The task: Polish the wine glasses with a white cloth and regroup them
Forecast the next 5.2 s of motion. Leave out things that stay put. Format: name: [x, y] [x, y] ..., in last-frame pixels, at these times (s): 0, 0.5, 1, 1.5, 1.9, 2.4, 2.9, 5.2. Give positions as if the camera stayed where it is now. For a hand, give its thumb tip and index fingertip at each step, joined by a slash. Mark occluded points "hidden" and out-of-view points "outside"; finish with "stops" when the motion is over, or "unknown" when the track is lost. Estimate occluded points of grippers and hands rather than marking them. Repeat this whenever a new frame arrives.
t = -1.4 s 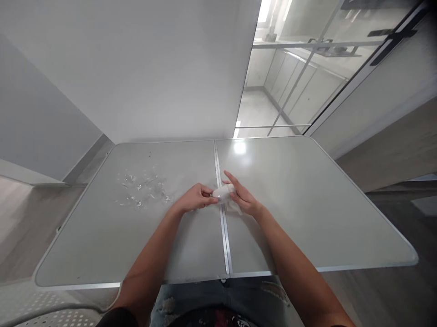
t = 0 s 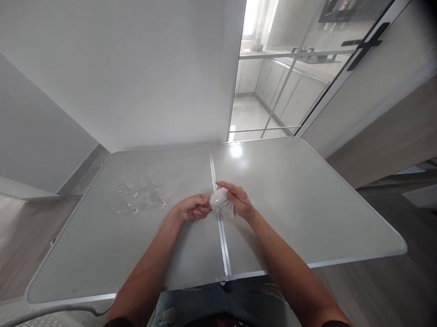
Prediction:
white cloth: [221, 200] [237, 181] [233, 175] [229, 169] [214, 176] [225, 181] [219, 183] [212, 199]
clear wine glass: [215, 201] [217, 184] [221, 186] [221, 185] [221, 186] [222, 186] [215, 182] [203, 184]
left hand: [212, 196]/[207, 208] [218, 192]/[214, 182] [221, 192]/[220, 200] [220, 191]/[217, 200] [212, 193]/[210, 200] [221, 195]/[218, 203] [215, 189]/[213, 188] [204, 185]/[201, 175]
right hand: [228, 188]/[217, 180] [251, 168]/[245, 164] unknown

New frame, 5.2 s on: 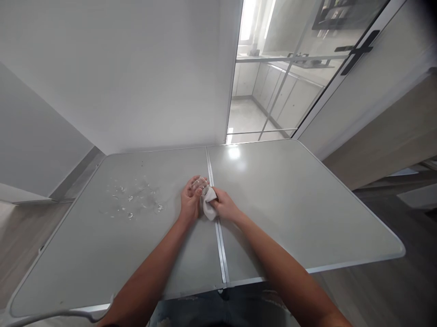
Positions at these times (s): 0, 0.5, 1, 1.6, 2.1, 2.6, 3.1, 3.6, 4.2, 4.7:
white cloth: [209, 203] [208, 200] [216, 192] [217, 190] [215, 191] [213, 197] [214, 192] [214, 195] [222, 194] [217, 196]
clear wine glass: [200, 187] [198, 187] [198, 187] [195, 187] [189, 195] [184, 194] [189, 195] [186, 193] [193, 188] [205, 187]
left hand: [201, 188]/[198, 178] [200, 187]/[198, 178] [199, 190]/[195, 177] [207, 194]/[191, 179] [208, 190]/[203, 188] [207, 189]/[201, 187] [209, 190]/[203, 188] [207, 188]/[202, 187] [205, 187]/[203, 185] [212, 194]/[214, 189]
right hand: [209, 200]/[206, 195] [208, 199]/[207, 197] [218, 188]/[216, 187] [215, 185]/[214, 181] [218, 188]/[215, 188] [214, 189]/[209, 191] [217, 188]/[216, 190] [217, 188]/[214, 189] [225, 192]/[223, 174] [214, 197]/[212, 195]

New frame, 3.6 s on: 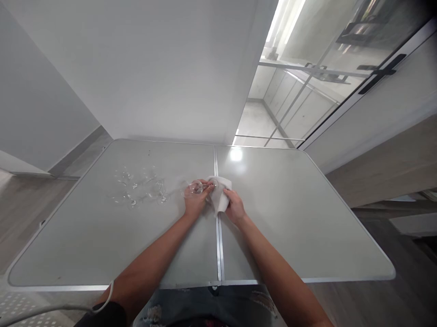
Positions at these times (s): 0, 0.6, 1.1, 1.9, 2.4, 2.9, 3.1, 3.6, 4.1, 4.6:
white cloth: [219, 194] [228, 195] [221, 195] [247, 185] [250, 190] [250, 204] [235, 210] [203, 199] [205, 222] [212, 231]
clear wine glass: [196, 189] [202, 185] [214, 186] [251, 168] [249, 172] [238, 180] stops
clear wine glass: [160, 193] [160, 193] [160, 193] [160, 193] [160, 193] [160, 193] [158, 192] [195, 203] [203, 215] [206, 224]
left hand: [213, 187]/[208, 185] [211, 185]/[209, 183] [217, 193]/[219, 188] [217, 192]/[206, 202] [216, 194]/[209, 206] [169, 208]/[156, 206] [171, 200]/[148, 194] [195, 215]/[189, 199] [202, 231]/[203, 211] [203, 238]/[206, 217]
right hand: [223, 188]/[220, 188] [231, 193]/[231, 175] [218, 196]/[216, 193] [246, 171]/[246, 171] [244, 174]/[248, 173] [263, 192]/[258, 195] [246, 200]/[243, 203] [205, 205]/[209, 200] [209, 227]/[212, 192] [218, 233]/[213, 198]

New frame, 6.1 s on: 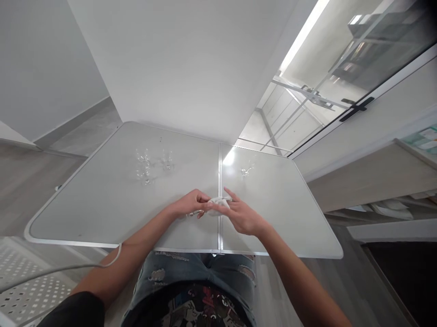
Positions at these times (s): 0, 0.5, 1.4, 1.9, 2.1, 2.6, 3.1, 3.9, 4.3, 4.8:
white cloth: [220, 203] [226, 206] [227, 183] [212, 191] [217, 174] [219, 186] [199, 195] [199, 192] [208, 202] [207, 210]
clear wine glass: [213, 204] [216, 202] [214, 190] [212, 185] [212, 187] [213, 191] [208, 188] [201, 184] [210, 188] [209, 189]
left hand: [215, 208]/[214, 215] [214, 213]/[215, 196] [211, 203]/[210, 204] [208, 197]/[209, 199] [208, 199]/[207, 202] [212, 200]/[209, 203] [208, 198]/[209, 200] [205, 193]/[207, 196] [207, 201]/[208, 204] [209, 192]/[210, 181]
right hand: [229, 215]/[210, 206] [231, 206]/[225, 186] [210, 204]/[204, 200] [222, 183]/[215, 176] [203, 196]/[197, 184] [215, 176]/[205, 180] [205, 191]/[199, 179] [206, 187]/[205, 177] [209, 198]/[208, 198] [208, 203]/[204, 202]

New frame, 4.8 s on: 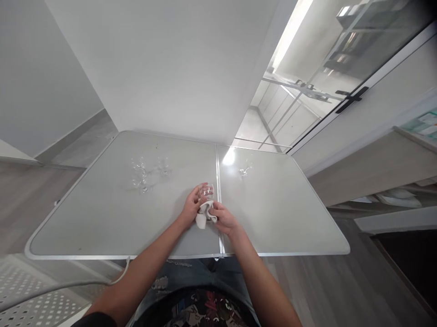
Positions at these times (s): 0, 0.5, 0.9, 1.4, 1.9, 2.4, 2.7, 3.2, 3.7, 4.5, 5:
white cloth: [206, 214] [207, 212] [203, 208] [203, 205] [204, 206] [210, 199] [211, 201] [210, 199] [208, 207] [228, 202] [269, 183]
clear wine glass: [206, 193] [202, 191] [201, 191] [202, 191] [199, 191] [198, 190] [192, 193] [192, 194] [185, 191] [226, 194] [274, 170]
left hand: [206, 196]/[208, 185] [198, 192]/[204, 184] [200, 192]/[201, 182] [201, 193]/[202, 182] [199, 193]/[199, 181] [204, 196]/[193, 181] [206, 195]/[200, 192] [205, 195]/[199, 193] [199, 190]/[192, 189] [212, 201]/[206, 189] [207, 194]/[205, 196]
right hand: [205, 208]/[203, 207] [202, 203]/[203, 210] [203, 203]/[202, 204] [204, 203]/[205, 205] [207, 197]/[206, 201] [220, 193]/[211, 188] [216, 193]/[212, 189] [217, 193]/[212, 190] [215, 203]/[212, 199] [227, 195]/[224, 192] [267, 172]/[267, 174]

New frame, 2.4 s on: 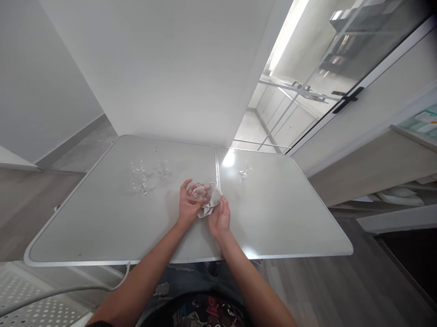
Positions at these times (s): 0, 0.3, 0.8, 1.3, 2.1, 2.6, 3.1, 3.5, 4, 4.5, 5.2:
white cloth: [211, 202] [211, 203] [211, 201] [209, 210] [229, 204] [269, 184] [264, 180] [264, 189] [246, 213] [225, 205] [221, 208]
clear wine glass: [198, 193] [192, 196] [192, 197] [185, 194] [227, 196] [273, 170] [267, 169] [264, 172] stops
clear wine glass: [141, 186] [141, 186] [141, 186] [141, 186] [141, 186] [141, 186] [141, 186] [141, 186] [141, 186] [142, 183] [214, 206]
left hand: [205, 198]/[193, 184] [207, 197]/[200, 194] [206, 198]/[199, 195] [199, 193]/[193, 192] [212, 204]/[206, 192] [207, 196]/[205, 199] [205, 195]/[205, 198] [205, 196]/[205, 200] [167, 196]/[160, 199] [157, 185]/[141, 181] [214, 215]/[213, 202]
right hand: [220, 195]/[212, 190] [216, 195]/[212, 192] [217, 195]/[212, 192] [216, 205]/[212, 202] [227, 197]/[224, 194] [267, 173]/[267, 175] [262, 173]/[263, 173] [267, 176]/[268, 181] [251, 207]/[251, 203] [233, 203]/[231, 199] [224, 204]/[225, 189]

